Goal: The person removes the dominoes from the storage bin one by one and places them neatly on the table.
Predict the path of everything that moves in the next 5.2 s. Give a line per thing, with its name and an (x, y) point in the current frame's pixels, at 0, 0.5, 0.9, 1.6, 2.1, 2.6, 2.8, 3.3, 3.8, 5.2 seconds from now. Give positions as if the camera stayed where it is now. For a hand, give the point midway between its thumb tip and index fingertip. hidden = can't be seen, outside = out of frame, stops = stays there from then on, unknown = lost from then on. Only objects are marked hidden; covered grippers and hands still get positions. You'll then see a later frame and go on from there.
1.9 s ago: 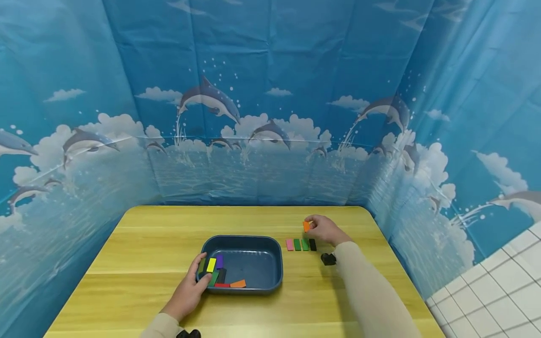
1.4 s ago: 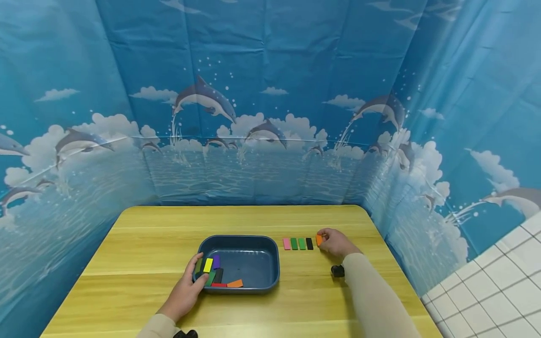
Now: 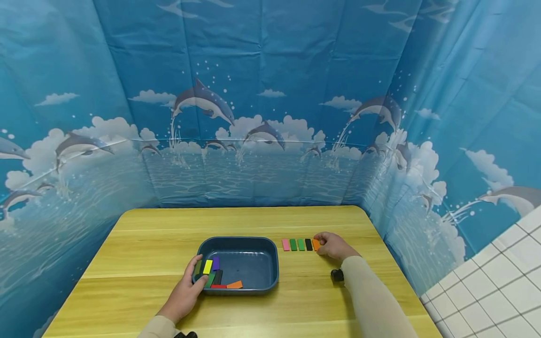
purple domino: (216, 264) (216, 264) (216, 264) (215, 264) (214, 264) (216, 264) (217, 264) (217, 262) (217, 261) (273, 227)
right hand: (324, 246) (308, 226) (256, 230) (216, 258) (217, 268) (224, 263) (224, 263) (225, 261) (226, 261) (281, 228)

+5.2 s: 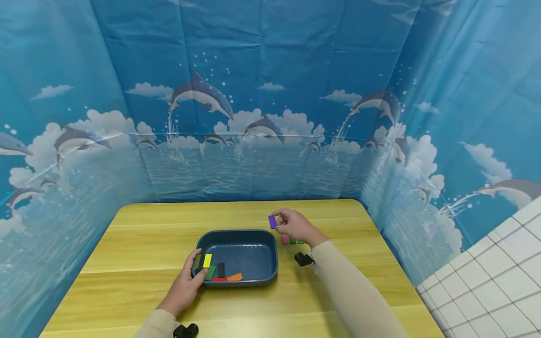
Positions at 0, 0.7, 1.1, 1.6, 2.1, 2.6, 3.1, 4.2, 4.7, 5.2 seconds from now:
purple domino: (273, 222) (287, 252) stops
right hand: (281, 223) (298, 252) (297, 254) (296, 254) (297, 254) (297, 255) (299, 249) (232, 237) (219, 254) (217, 262)

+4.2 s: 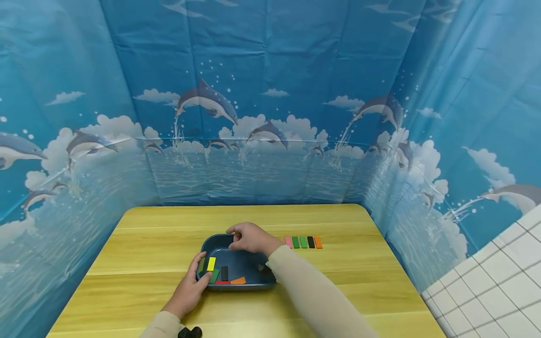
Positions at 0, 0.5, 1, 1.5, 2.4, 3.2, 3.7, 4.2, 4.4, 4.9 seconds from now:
yellow domino: (211, 264) (211, 264) (212, 264) (212, 263) (214, 259) (214, 258) (220, 248) (273, 229) (293, 241) (299, 256)
right hand: (235, 240) (223, 257) (220, 265) (219, 265) (220, 260) (222, 261) (227, 251) (280, 232) (300, 242) (307, 258)

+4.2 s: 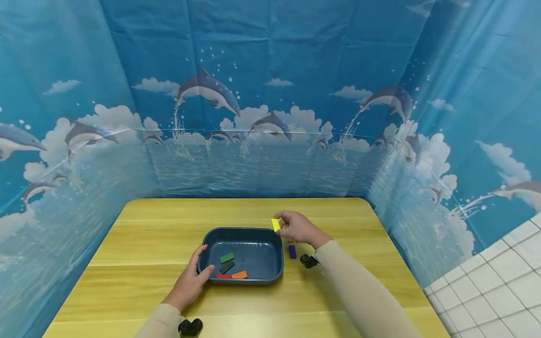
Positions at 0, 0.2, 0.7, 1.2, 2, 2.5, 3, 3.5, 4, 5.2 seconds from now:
yellow domino: (276, 224) (296, 236) (302, 251) stops
green domino: (227, 257) (227, 257) (227, 257) (227, 257) (227, 257) (227, 257) (227, 257) (227, 257) (226, 261) (246, 237)
right hand: (282, 227) (302, 237) (309, 253) (309, 253) (309, 251) (275, 237) (237, 247) (235, 256) (233, 260) (256, 236)

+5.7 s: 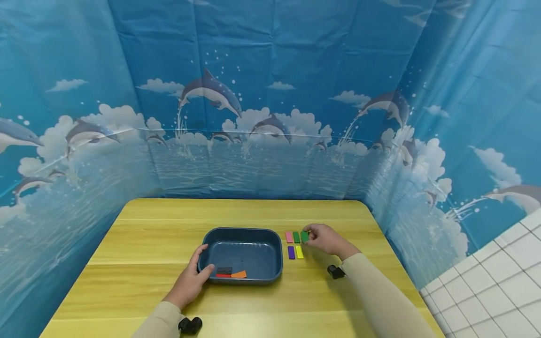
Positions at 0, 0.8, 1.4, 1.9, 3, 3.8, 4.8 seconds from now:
green domino: (305, 237) (310, 253) stops
right hand: (311, 237) (317, 256) (317, 254) (316, 253) (243, 257) (231, 274) (234, 267)

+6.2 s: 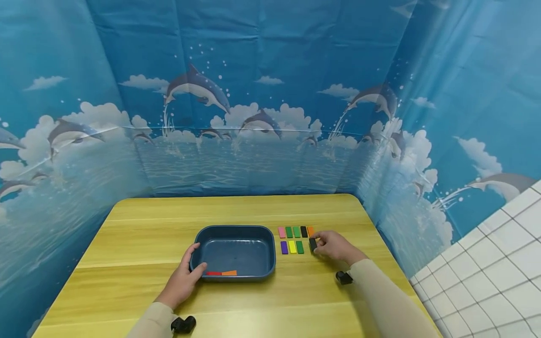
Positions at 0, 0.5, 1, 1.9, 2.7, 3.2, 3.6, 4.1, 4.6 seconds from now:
right hand: (320, 244) (316, 247) (315, 247) (316, 246) (317, 246) (300, 227) (250, 246) (241, 264) (240, 267)

